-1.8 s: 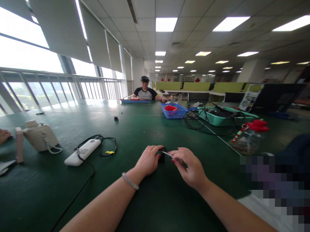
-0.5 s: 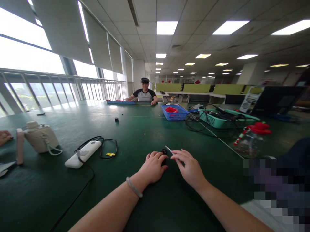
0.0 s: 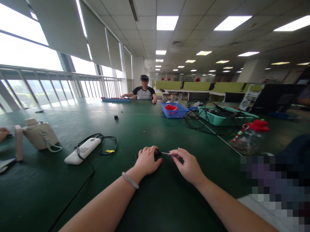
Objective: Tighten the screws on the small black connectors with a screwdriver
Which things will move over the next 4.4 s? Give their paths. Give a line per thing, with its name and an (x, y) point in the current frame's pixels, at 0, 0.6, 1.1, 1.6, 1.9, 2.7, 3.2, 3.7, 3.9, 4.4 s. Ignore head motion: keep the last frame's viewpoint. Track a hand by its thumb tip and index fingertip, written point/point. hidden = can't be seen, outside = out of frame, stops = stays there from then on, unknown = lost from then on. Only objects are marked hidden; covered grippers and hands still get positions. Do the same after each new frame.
slim clear-handled screwdriver: (171, 155) (179, 157) (181, 162) stops
small black connector assembly: (156, 155) (149, 158) (136, 182) (124, 179) (109, 184) (95, 190) (99, 192) (100, 191) stops
left hand: (162, 159)/(158, 150) (162, 160)/(161, 156) (143, 197)/(149, 192) (126, 189)/(132, 186) (113, 191)/(117, 185) (91, 185)/(94, 173) (91, 193)/(98, 181) (97, 195)/(105, 184) (98, 198)/(106, 187) (97, 181)/(105, 170)
right hand: (173, 156)/(168, 154) (185, 146)/(185, 143) (184, 148)/(182, 145) (182, 149)/(180, 145) stops

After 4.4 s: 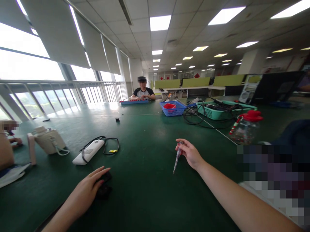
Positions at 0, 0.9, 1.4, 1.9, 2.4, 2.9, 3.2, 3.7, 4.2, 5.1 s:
small black connector assembly: (104, 184) (105, 187) (109, 188) (109, 188) (108, 188) (106, 188) (106, 188) (106, 186) (106, 185) (126, 183)
left hand: (102, 178)/(109, 168) (102, 184)/(108, 173) (107, 193)/(114, 180) (106, 192)/(114, 180) (106, 192)/(112, 177) (105, 195)/(109, 176) (108, 191)/(109, 173) (97, 187)/(104, 171) (111, 187)/(107, 173) (126, 186)/(129, 176)

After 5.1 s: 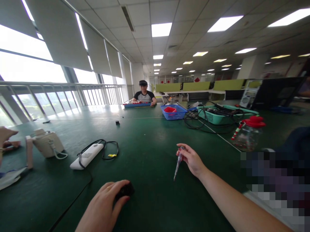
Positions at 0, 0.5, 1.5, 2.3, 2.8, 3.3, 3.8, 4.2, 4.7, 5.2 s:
slim clear-handled screwdriver: (178, 164) (180, 153) (163, 160) (162, 166) (162, 165) (162, 166) (164, 165) (164, 165) (164, 162) (166, 159)
small black connector assembly: (125, 191) (161, 160) (159, 153) stops
left hand: (124, 195)/(128, 183) (160, 161)/(164, 154) (159, 156)/(163, 149) (161, 156)/(164, 150) (160, 157)/(164, 151) (160, 158)/(164, 151) (160, 158)/(164, 151) (158, 157)/(163, 151) (159, 158)/(162, 148) (160, 159)/(163, 147)
right hand: (179, 149)/(177, 146) (183, 145)/(182, 144) (168, 169)/(158, 167) (166, 175)/(157, 173) (165, 173)/(157, 172) (162, 171)/(159, 171) (165, 168)/(162, 169) (165, 168)/(161, 169) (165, 166)/(162, 166) (167, 162)/(164, 162)

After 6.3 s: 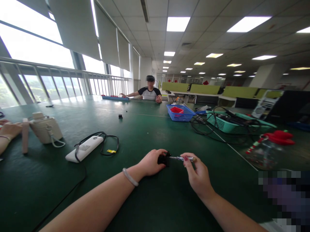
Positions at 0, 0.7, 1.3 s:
slim clear-handled screwdriver: (182, 159) (183, 162) (176, 166)
right hand: (185, 158)/(180, 157) (186, 159)/(181, 161) (179, 166)/(174, 167)

